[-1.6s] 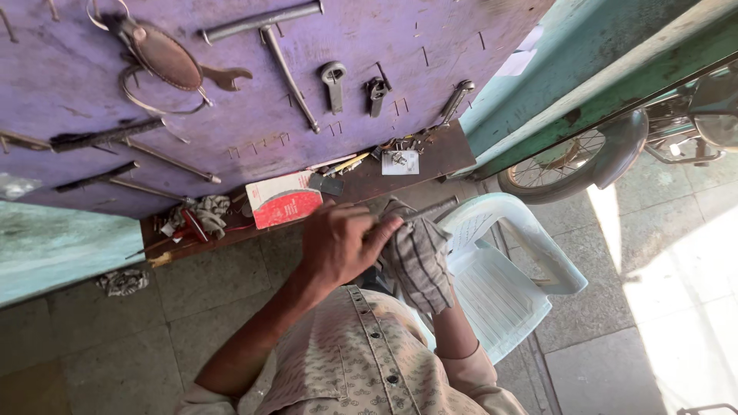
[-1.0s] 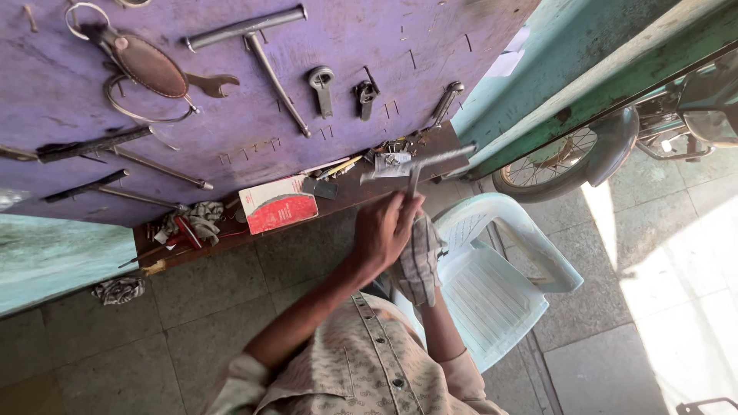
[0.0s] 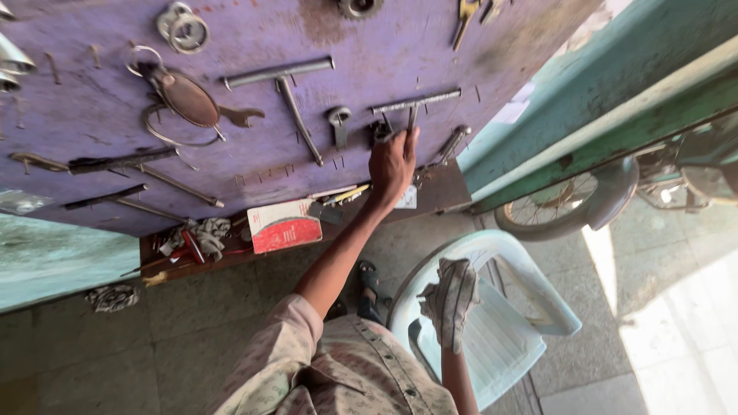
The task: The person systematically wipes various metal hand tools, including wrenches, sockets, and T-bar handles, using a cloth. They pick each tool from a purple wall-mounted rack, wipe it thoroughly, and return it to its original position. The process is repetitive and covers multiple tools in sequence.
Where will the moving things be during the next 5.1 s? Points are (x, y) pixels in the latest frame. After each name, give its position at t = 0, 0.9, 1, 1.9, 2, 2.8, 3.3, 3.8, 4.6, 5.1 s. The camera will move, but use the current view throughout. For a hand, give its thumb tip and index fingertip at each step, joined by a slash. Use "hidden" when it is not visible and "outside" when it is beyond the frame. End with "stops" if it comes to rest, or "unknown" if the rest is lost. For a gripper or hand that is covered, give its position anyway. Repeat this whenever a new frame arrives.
striped grey cloth: (451, 300) (448, 300) (445, 298) (416, 289) (417, 293) (404, 281) (369, 295) (328, 330) (372, 296) (376, 265)
flat steel ring wrench: (339, 126) (339, 126) (339, 126) (324, 134) (322, 133) hidden hidden (324, 271) (321, 254) (322, 239)
left hand: (415, 131)/(408, 144) (417, 158)/(403, 174) (416, 193)/(396, 202) (339, 137)/(322, 143) (336, 135)/(321, 142) (373, 299)/(367, 290) (350, 308)/(352, 314) (337, 321)/(323, 335) (310, 269)/(307, 243) (323, 238)/(336, 232)
right hand: (440, 279)/(447, 272) (442, 275)/(448, 269) (437, 275)/(444, 268) (390, 289)/(404, 264) (395, 281)/(404, 260) (407, 253)/(404, 249) (401, 256)/(368, 252) (322, 294)/(318, 283) (349, 272)/(350, 259) (357, 256)/(360, 239)

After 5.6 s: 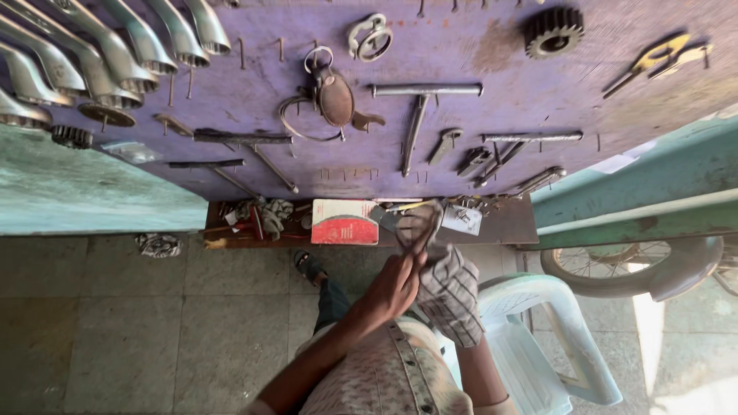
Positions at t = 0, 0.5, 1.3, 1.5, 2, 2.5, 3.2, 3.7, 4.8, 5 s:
striped grey cloth: (445, 282) (455, 310) (454, 312) (472, 319) (480, 322) (462, 279) (424, 315) (402, 278) (389, 284) (406, 281)
flat steel ring wrench: hidden hidden (409, 185) (428, 164) (436, 158) hidden hidden hidden hidden (288, 259)
flat steel ring wrench: (444, 145) (444, 145) (444, 145) (444, 145) (445, 147) hidden hidden hidden (414, 239) (416, 226)
left hand: (422, 255)/(431, 224) (430, 285)/(426, 248) (441, 179)/(427, 171) (448, 155)/(432, 151) (447, 152)/(438, 152) (445, 274)/(445, 261) (389, 286)/(396, 281) (367, 290)/(371, 290) (346, 273)/(349, 266) (323, 262)/(331, 254)
right hand: (422, 266)/(429, 246) (428, 290)/(427, 279) (441, 289)/(443, 281) (459, 290)/(460, 284) (473, 294)/(466, 284) (464, 265)/(454, 254) (432, 317)/(407, 305) (408, 253)/(401, 246) (371, 274)/(382, 242) (380, 281)/(390, 254)

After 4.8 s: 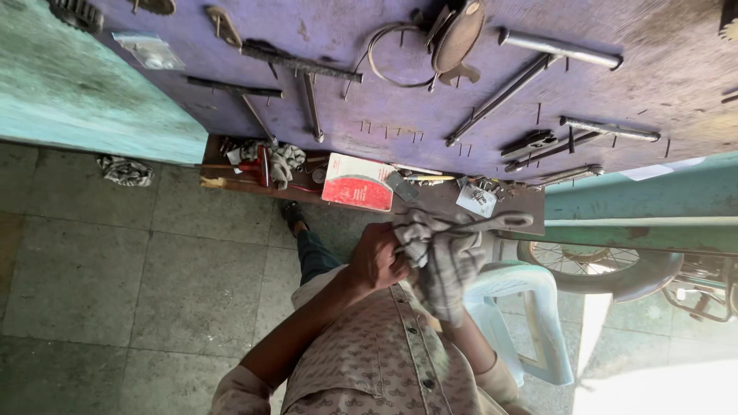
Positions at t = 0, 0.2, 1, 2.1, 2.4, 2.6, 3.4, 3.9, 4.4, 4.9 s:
striped grey cloth: (443, 263) (461, 262) (521, 317) (505, 324) (504, 300) (479, 288) (494, 289) (481, 298) (495, 307) (495, 295)
flat steel ring wrench: hidden (365, 227) (502, 142) (478, 128) (461, 204) hidden hidden hidden (481, 258) (493, 250)
flat steel ring wrench: (494, 224) (500, 210) (553, 153) (525, 141) (538, 147) stops
left hand: (418, 248)/(424, 242) (406, 235)/(413, 227) (539, 148)/(519, 155) (511, 123)/(495, 127) (510, 162)/(514, 183) (527, 204)/(535, 221) (457, 263)/(466, 245) (490, 249)/(488, 241) (505, 235)/(504, 229) (497, 249)/(502, 244)
right hand: (421, 250)/(443, 220) (431, 258)/(451, 234) (523, 292)/(531, 284) (528, 288)/(508, 291) (516, 269)/(518, 256) (475, 244)/(470, 233) (507, 271)/(523, 256) (500, 246)/(475, 245) (512, 259)/(488, 255) (489, 254)/(505, 237)

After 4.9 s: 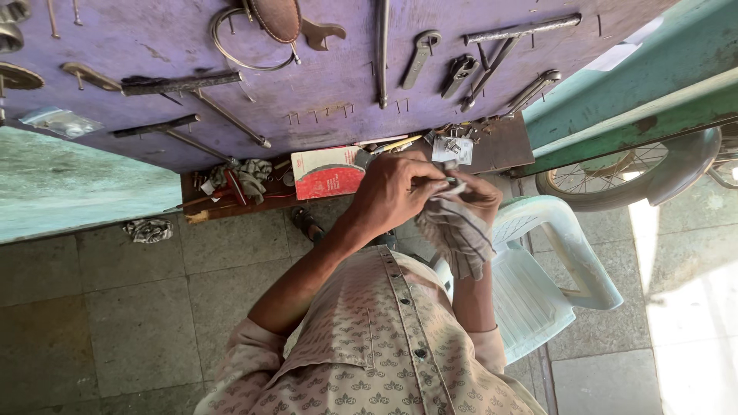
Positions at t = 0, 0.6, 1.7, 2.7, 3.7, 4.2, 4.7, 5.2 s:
striped grey cloth: (455, 228) (504, 231) (509, 244) (475, 281) (477, 231) (490, 238) (482, 234) (460, 245)
flat steel ring wrench: (445, 184) (431, 73) (427, 64) (412, 68) stops
small dark metal wrench: (458, 76) (458, 76) (458, 76) (451, 84) hidden hidden hidden (458, 193)
left hand: (438, 182)/(442, 175) (421, 50)/(418, 41) (414, 65)/(403, 63) (457, 96)/(444, 111) (454, 228)/(448, 215) (456, 247)/(446, 241) (452, 253)/(438, 256) (439, 244)/(433, 251)
right hand: (439, 190)/(450, 168) (475, 187)/(505, 160) (493, 243)/(508, 226) (463, 320)/(467, 314) (455, 203)/(467, 179) (498, 205)/(480, 184) (464, 219)/(472, 190) (447, 230)/(447, 207)

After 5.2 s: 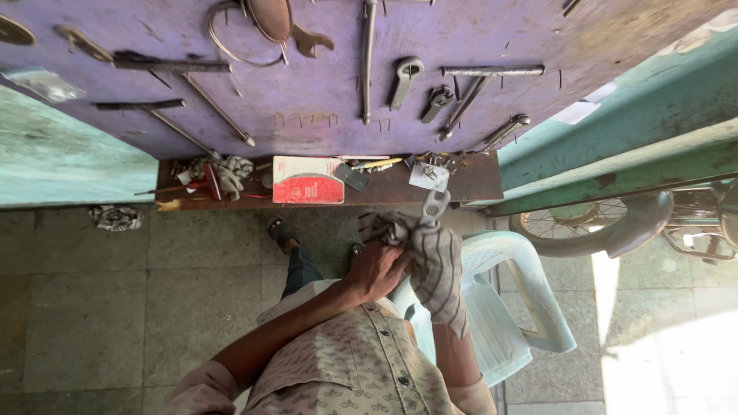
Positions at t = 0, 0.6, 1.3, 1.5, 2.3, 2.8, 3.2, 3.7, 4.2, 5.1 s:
striped grey cloth: (429, 259) (425, 226) (398, 257) (396, 257) (394, 239) (418, 244) (410, 247) (414, 243) (407, 241) (399, 248)
small dark metal wrench: (434, 209) (411, 212) (381, 216) (365, 200) hidden hidden hidden hidden hidden (392, 177)
left hand: (410, 257)/(403, 263) (395, 246)/(389, 262) (381, 212)/(380, 212) (362, 187)/(362, 197) (369, 195)/(368, 177) (391, 247)/(387, 239) (381, 236)/(376, 238) (373, 232)/(377, 225) (371, 219)/(366, 212) (387, 187)/(399, 191)
right hand: (419, 243)/(421, 221) (414, 225)/(425, 204) (365, 230)/(375, 212) (377, 242)/(377, 234) (385, 204)/(371, 204) (416, 206)/(407, 201) (396, 224)/(400, 217) (396, 220)/(398, 217) (404, 207)/(395, 211) (382, 241)/(381, 227)

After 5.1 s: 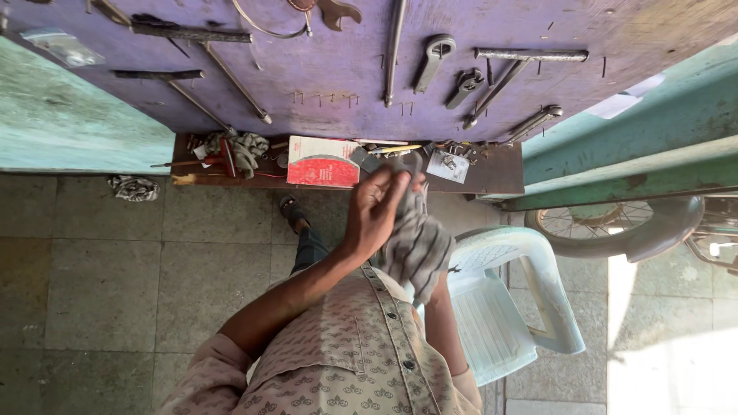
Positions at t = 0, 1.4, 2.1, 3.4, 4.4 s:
striped grey cloth: (414, 242) (427, 238) (443, 236) (449, 269) (455, 268)
small dark metal wrench: (413, 171) (420, 198) hidden (444, 169) (437, 113)
left hand: (407, 181)/(419, 185) (404, 204)/(412, 168) (422, 257)/(416, 216) (441, 151)/(447, 157) (457, 111)/(446, 108)
right hand: (398, 234)/(398, 220) (402, 208)/(398, 200) (471, 209)/(458, 201) (426, 257)/(430, 266) (448, 248)/(447, 247)

